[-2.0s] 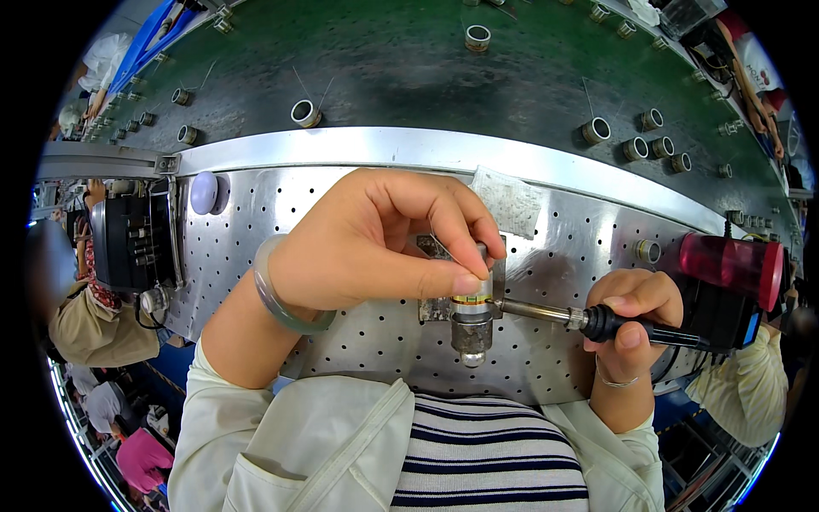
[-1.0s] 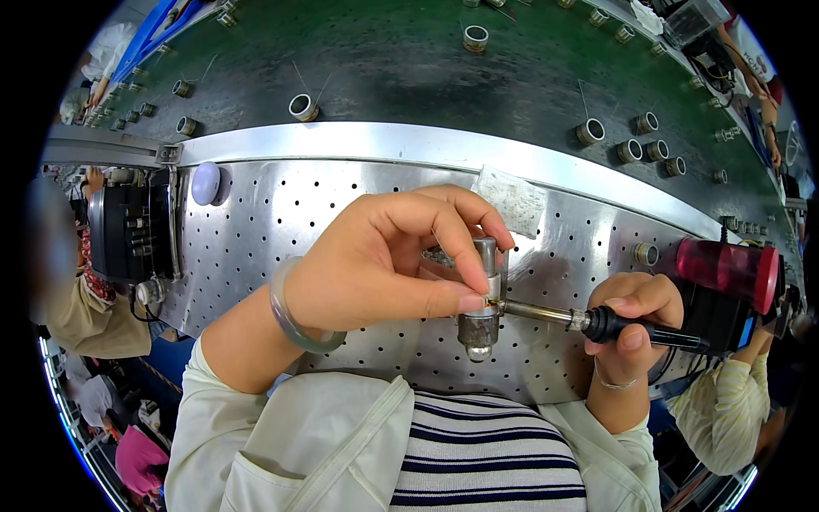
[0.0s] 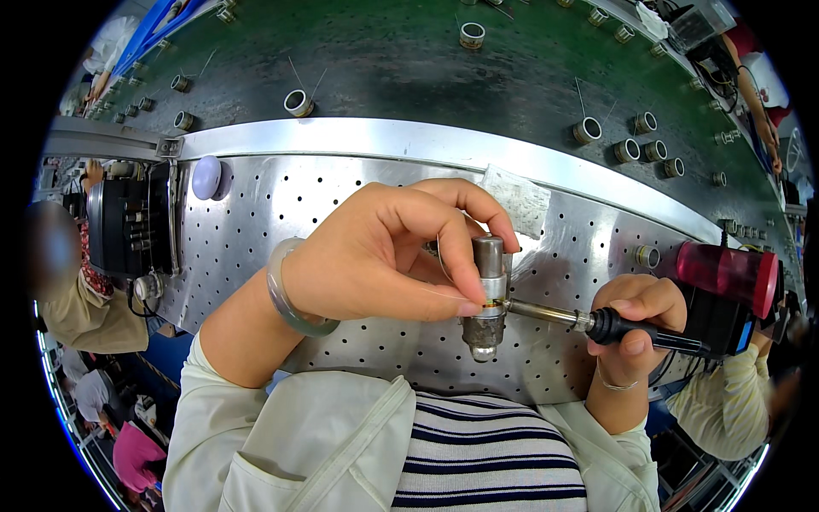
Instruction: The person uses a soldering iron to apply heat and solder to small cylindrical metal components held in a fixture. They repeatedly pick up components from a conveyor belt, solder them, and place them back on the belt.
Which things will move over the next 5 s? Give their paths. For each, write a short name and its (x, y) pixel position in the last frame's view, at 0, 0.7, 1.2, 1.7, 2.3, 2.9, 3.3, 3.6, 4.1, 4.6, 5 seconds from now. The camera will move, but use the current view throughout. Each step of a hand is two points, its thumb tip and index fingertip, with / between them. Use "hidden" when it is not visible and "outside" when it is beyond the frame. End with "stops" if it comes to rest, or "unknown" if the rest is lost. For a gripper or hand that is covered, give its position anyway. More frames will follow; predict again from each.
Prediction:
black-handled soldering iron: (605, 326) (606, 327) (603, 329) (618, 318) (612, 318) (607, 318) (608, 321) (604, 324) (610, 323) (612, 320) (636, 302)
metal cylinder with wire leads: (488, 296) (486, 294) (484, 294) (487, 295) (486, 295) (487, 294) (486, 294) (487, 295) (489, 295) (489, 295) (492, 246)
left hand: (464, 313)/(468, 296) (478, 292)/(523, 202) (474, 299)/(512, 193) (474, 297)/(511, 187) (475, 298)/(507, 201) (475, 296)/(505, 201) (474, 297)/(506, 200) (476, 298)/(504, 201) (481, 299)/(500, 192) (483, 301)/(503, 192) (474, 246)/(503, 155)
right hand: (630, 346)/(627, 305) (618, 349)/(626, 308) (611, 348)/(626, 309) (647, 325)/(640, 298) (633, 335)/(629, 297) (624, 340)/(626, 299) (620, 341)/(629, 301) (610, 343)/(627, 306) (624, 343)/(632, 303) (633, 331)/(635, 300) (667, 305)/(653, 286)

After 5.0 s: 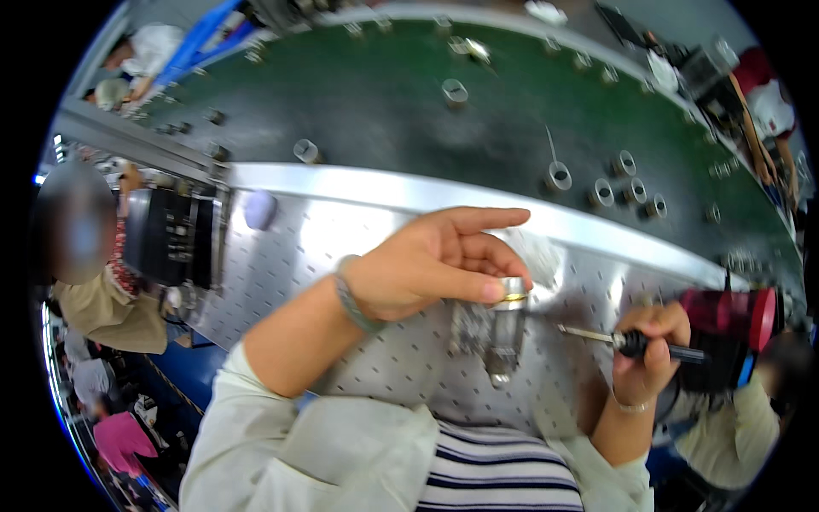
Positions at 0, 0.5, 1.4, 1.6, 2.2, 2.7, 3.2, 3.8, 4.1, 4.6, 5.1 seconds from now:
black-handled soldering iron: (631, 343) (630, 326) (642, 337) (649, 328) (638, 339) (618, 358) (619, 354) (610, 358) (610, 358) (613, 360) (623, 353)
metal cylinder with wire leads: (509, 293) (265, 96) stops
metal cylinder with wire leads: (558, 177) (558, 177) (558, 177) (555, 174) (520, 282) (518, 332) (522, 331) (527, 332) stops
left hand: (495, 292)/(524, 216) (276, 98)/(267, 85) (527, 195)/(537, 128) (557, 189)/(566, 157) (510, 295)/(543, 260) (524, 339)/(548, 270) (518, 336)/(549, 286) (506, 349)/(514, 330) (506, 350)/(513, 332) (522, 332)/(555, 266) (521, 342)/(552, 256)
right hand: (656, 345)/(648, 330) (655, 328)/(646, 318) (664, 336)/(655, 327) (668, 327)/(660, 321) (661, 340)/(652, 329) (635, 360)/(634, 345) (638, 358)/(636, 338) (624, 370)/(627, 344) (624, 372)/(629, 342) (617, 375)/(630, 345) (638, 365)/(640, 339)

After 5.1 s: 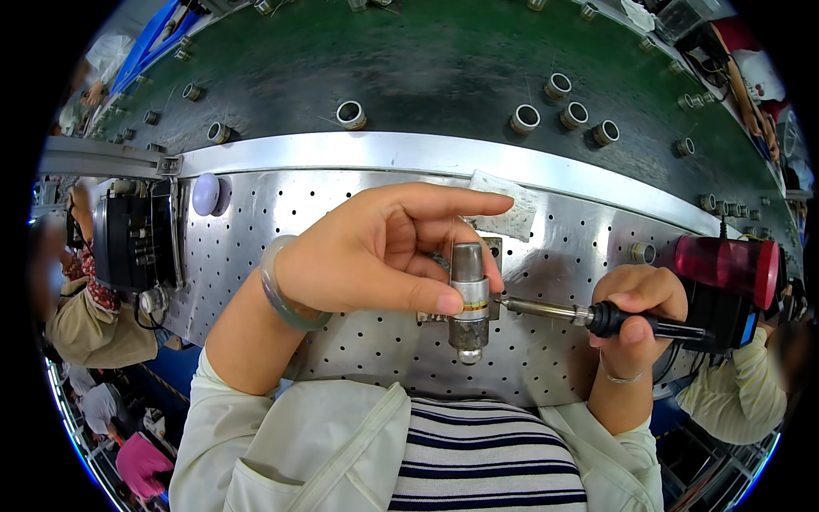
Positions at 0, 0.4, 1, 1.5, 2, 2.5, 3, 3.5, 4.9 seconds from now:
black-handled soldering iron: (604, 319) (601, 317) (598, 315) (596, 325) (598, 320) (628, 292) (625, 282) (643, 294) (612, 314)
metal cylinder with wire leads: (470, 300) (473, 301) (477, 300) (479, 297) (484, 298) (405, 120) (226, 70) stops
metal cylinder with wire leads: (525, 119) (525, 119) (525, 119) (525, 119) (525, 119) (525, 119) (525, 119) (513, 124) (494, 298)
left hand: (464, 314)/(503, 203) (454, 302)/(496, 204) (462, 302)/(497, 206) (472, 306)/(502, 205) (479, 304)/(506, 205) (405, 134)/(415, 75) (343, 55)/(334, 18) (515, 150)/(495, 102) (485, 304)/(511, 228)
right hand: (624, 334)/(625, 300) (624, 332)/(621, 295) (617, 331)/(618, 295) (609, 341)/(617, 305) (615, 339)/(620, 301) (658, 292)/(645, 278) (653, 278)/(639, 273) (667, 294)/(655, 282) (636, 313)/(630, 297)

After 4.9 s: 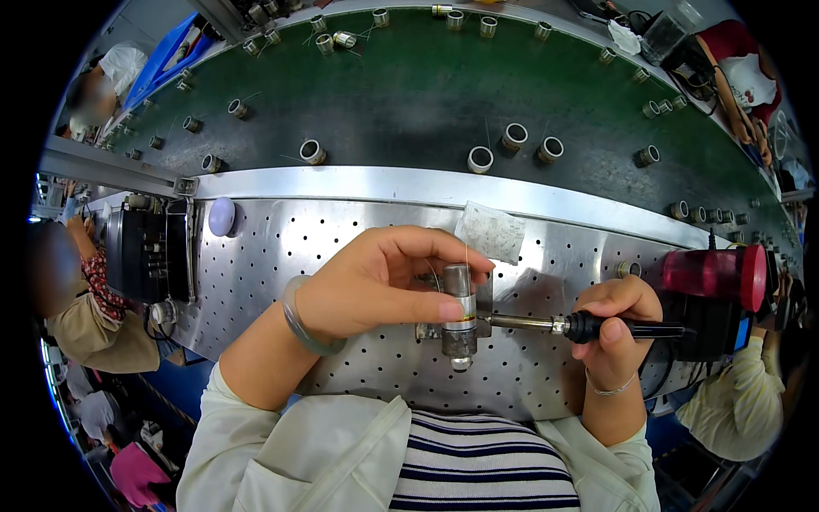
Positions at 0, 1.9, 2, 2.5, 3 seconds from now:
left hand: (455, 318)/(483, 252) (451, 321)/(481, 266) (452, 310)/(489, 234) (458, 326)/(489, 228) (450, 318)/(483, 230)
right hand: (603, 324)/(599, 311) (584, 352)/(594, 316) (585, 349)/(596, 314) (607, 338)/(609, 310) (598, 341)/(597, 308)

